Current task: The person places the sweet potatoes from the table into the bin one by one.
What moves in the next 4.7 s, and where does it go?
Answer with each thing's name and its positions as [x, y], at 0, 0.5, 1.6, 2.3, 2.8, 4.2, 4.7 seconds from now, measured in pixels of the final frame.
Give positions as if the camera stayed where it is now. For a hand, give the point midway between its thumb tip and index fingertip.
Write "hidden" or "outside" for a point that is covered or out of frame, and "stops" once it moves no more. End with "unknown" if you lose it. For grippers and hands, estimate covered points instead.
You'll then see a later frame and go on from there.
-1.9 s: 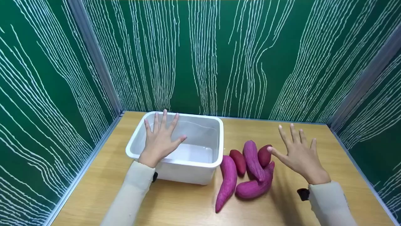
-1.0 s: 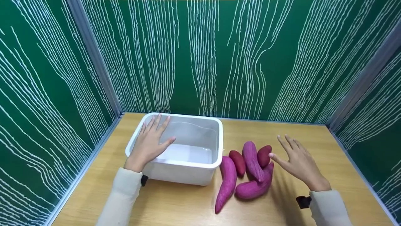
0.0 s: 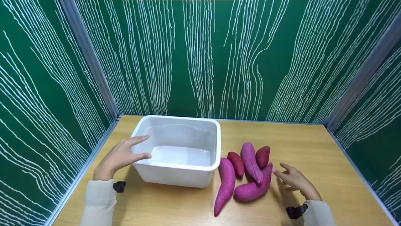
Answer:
curved purple sweet potato with bulbous end: [258, 188] [258, 188] [260, 187] [264, 188] [265, 187] [266, 187] [272, 187]
left hand: [159, 144] [157, 155] [159, 158] [157, 159] stops
right hand: [285, 165] [282, 173] [277, 173] [279, 173] [279, 173] [279, 176] [283, 177]

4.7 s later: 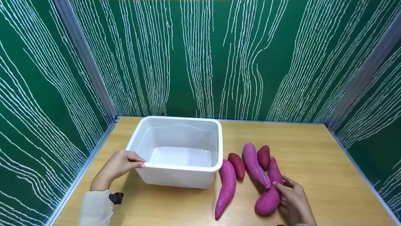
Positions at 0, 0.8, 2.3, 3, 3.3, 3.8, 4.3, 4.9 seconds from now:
curved purple sweet potato with bulbous end: [274, 190] [281, 185] [280, 166] [273, 156] [270, 150] [266, 144] [257, 140] [247, 133]
right hand: [285, 178] [292, 174] [290, 155] [284, 145] [281, 140] [275, 134] [267, 128] [257, 121]

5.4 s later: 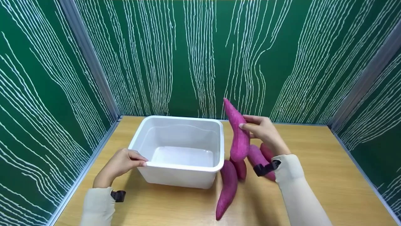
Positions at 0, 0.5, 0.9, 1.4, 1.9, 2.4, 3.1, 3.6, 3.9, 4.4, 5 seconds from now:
curved purple sweet potato with bulbous end: [239, 131] [229, 129] [221, 129] [215, 131] [210, 134] [208, 137] [206, 141] [173, 162] [173, 162] [173, 162] hidden
right hand: [248, 120] [237, 118] [229, 118] [223, 120] [216, 122] [212, 126] [210, 131] [212, 131] [210, 132] [211, 131] [218, 128]

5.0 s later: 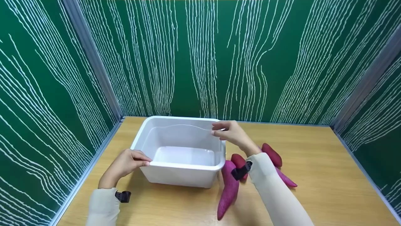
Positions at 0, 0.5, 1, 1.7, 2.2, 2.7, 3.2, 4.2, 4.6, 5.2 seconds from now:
long light purple sweet potato: [281, 175] [281, 175] [281, 175] [281, 175] [281, 175] [281, 175] [281, 175] [281, 175] [259, 164] [258, 165]
right hand: [219, 128] [228, 128] [240, 132] [254, 140] [264, 147] [273, 153] [280, 159] [284, 167] stops

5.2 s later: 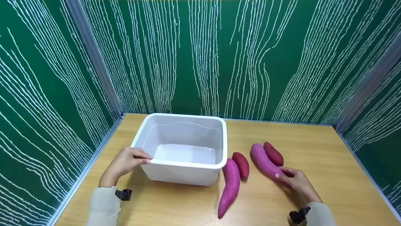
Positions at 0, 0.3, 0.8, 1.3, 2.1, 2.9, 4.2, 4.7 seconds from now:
long light purple sweet potato: [267, 166] [266, 165] [266, 166] [266, 165] [266, 165] [266, 159] [260, 144] [254, 138]
right hand: [284, 169] [284, 170] [284, 171] [284, 172] [285, 170] [285, 165] [282, 150] [277, 144]

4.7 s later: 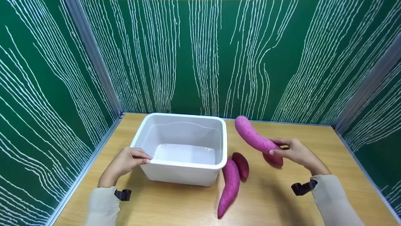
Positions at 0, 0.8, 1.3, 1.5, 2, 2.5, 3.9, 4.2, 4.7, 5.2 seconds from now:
long light purple sweet potato: [254, 139] [243, 134] [237, 132] [233, 131] [225, 130] [215, 129] [195, 132] [193, 132] [191, 133] [190, 133]
right hand: [277, 145] [265, 139] [259, 136] [256, 136] [248, 134] [237, 134] [216, 134] [215, 134] stops

